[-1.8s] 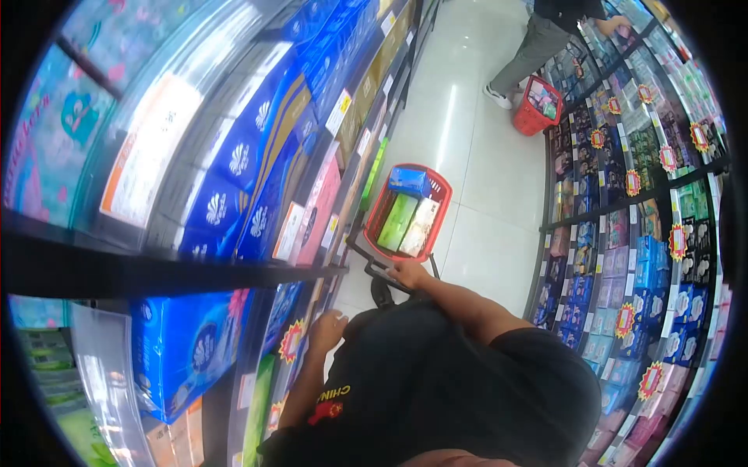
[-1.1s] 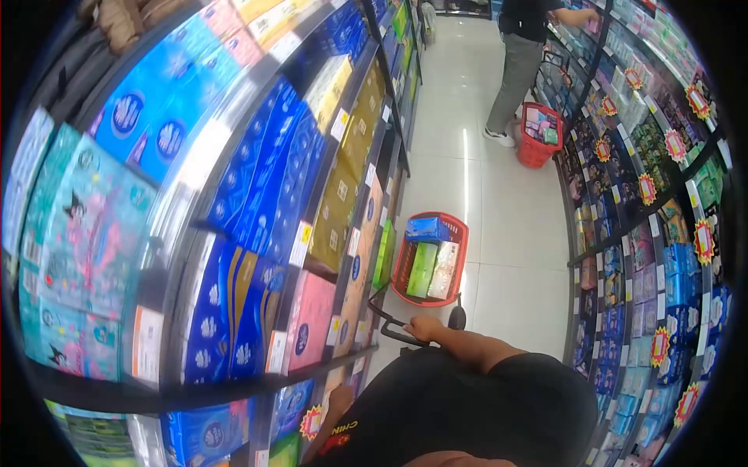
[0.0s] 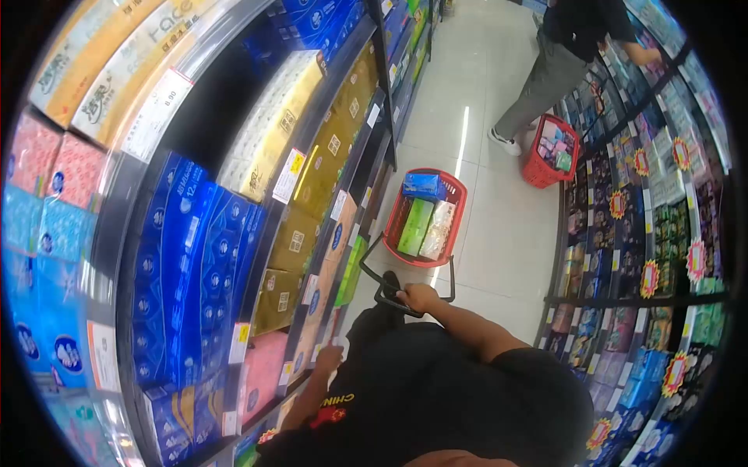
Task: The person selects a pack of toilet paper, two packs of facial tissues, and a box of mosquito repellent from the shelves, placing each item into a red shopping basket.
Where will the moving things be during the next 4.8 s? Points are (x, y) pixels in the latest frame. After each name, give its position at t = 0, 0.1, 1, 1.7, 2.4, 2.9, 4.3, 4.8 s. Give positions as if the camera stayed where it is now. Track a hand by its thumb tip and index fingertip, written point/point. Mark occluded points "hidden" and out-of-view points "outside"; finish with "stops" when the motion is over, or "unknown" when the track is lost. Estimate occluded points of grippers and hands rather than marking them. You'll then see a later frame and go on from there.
red wheeled shopping basket: (425, 218) (424, 209) (452, 132) (457, 89) (457, 56) (462, 40) (459, 9) (464, 3)
left hand: (341, 356)/(339, 355) (344, 336)/(342, 337) (370, 249)/(366, 250) (395, 182)/(393, 192) (394, 133)/(392, 138) (426, 75)/(425, 82) (426, 43)/(425, 48) (442, 19)/(442, 24)
right hand: (399, 294)/(408, 295) (402, 282)/(413, 285) (441, 199)/(447, 203) (456, 142)/(463, 148) (460, 94)/(465, 99) (462, 65)/(466, 70) (451, 21)/(455, 27) (460, 14)/(463, 19)

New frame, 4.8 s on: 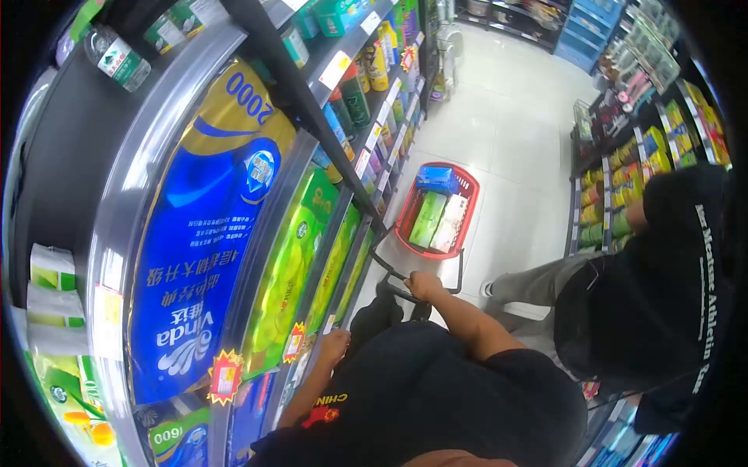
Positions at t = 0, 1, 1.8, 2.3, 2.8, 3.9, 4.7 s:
red wheeled shopping basket: (437, 211) hidden hidden (439, 150) (446, 154) (446, 144) (446, 151)
left hand: (347, 333)/(348, 337) (362, 303)/(365, 307) (403, 232)/(399, 237) (412, 229)/(409, 233) (406, 216)/(405, 222) (442, 139)/(435, 136) (408, 262)/(411, 271)
right hand: (404, 282)/(413, 283) (355, 238)/(347, 233) (379, 217)/(369, 211) (395, 200)/(385, 194) (440, 193)/(429, 186) (443, 179)/(450, 183) (445, 173)/(451, 181)

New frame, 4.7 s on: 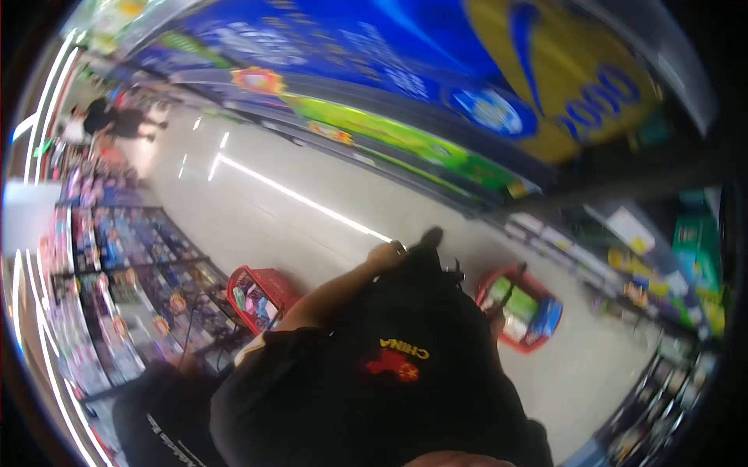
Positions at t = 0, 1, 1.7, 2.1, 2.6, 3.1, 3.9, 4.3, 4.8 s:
red wheeled shopping basket: (520, 309) (532, 292) (555, 326) (570, 335) (572, 336) (569, 339) (556, 333) (558, 327) (568, 329)
left hand: (409, 254)/(401, 254) (436, 236)/(430, 236) (482, 271)/(476, 267) (527, 297)/(516, 292) (537, 334)/(524, 321) (535, 339)/(521, 331) (477, 269)/(467, 266) (463, 272)/(452, 270) (503, 293)/(492, 290)
right hand: (498, 303)/(488, 308) (509, 257)/(506, 273) (526, 318)/(523, 320) (536, 318)/(525, 325) (529, 325)/(522, 330) (528, 334)/(526, 338) (540, 331)/(534, 334) (550, 318)/(542, 324) (559, 312)/(549, 318)

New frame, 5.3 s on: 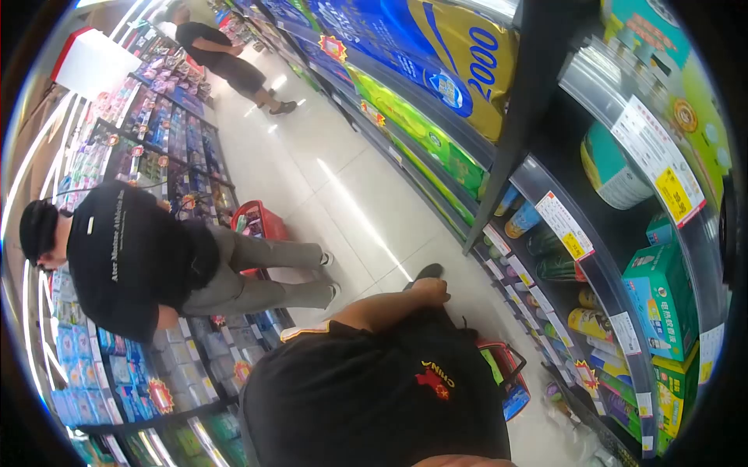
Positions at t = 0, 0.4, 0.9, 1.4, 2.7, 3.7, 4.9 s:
red wheeled shopping basket: (503, 378) (489, 371) (486, 364) (497, 393) (515, 393) (525, 426) (523, 434)
left hand: (447, 297)/(439, 293) (423, 248)/(416, 246) (395, 234)/(391, 236) (422, 269)/(419, 269) (472, 307)/(465, 301) (509, 418)/(515, 406) (503, 411)/(501, 400)
right hand: (504, 357)/(491, 360) (489, 355)/(474, 353) (474, 350)/(451, 352) (489, 372)/(465, 371) (493, 394)/(472, 388) (510, 403)/(494, 400) (530, 416)/(521, 415)

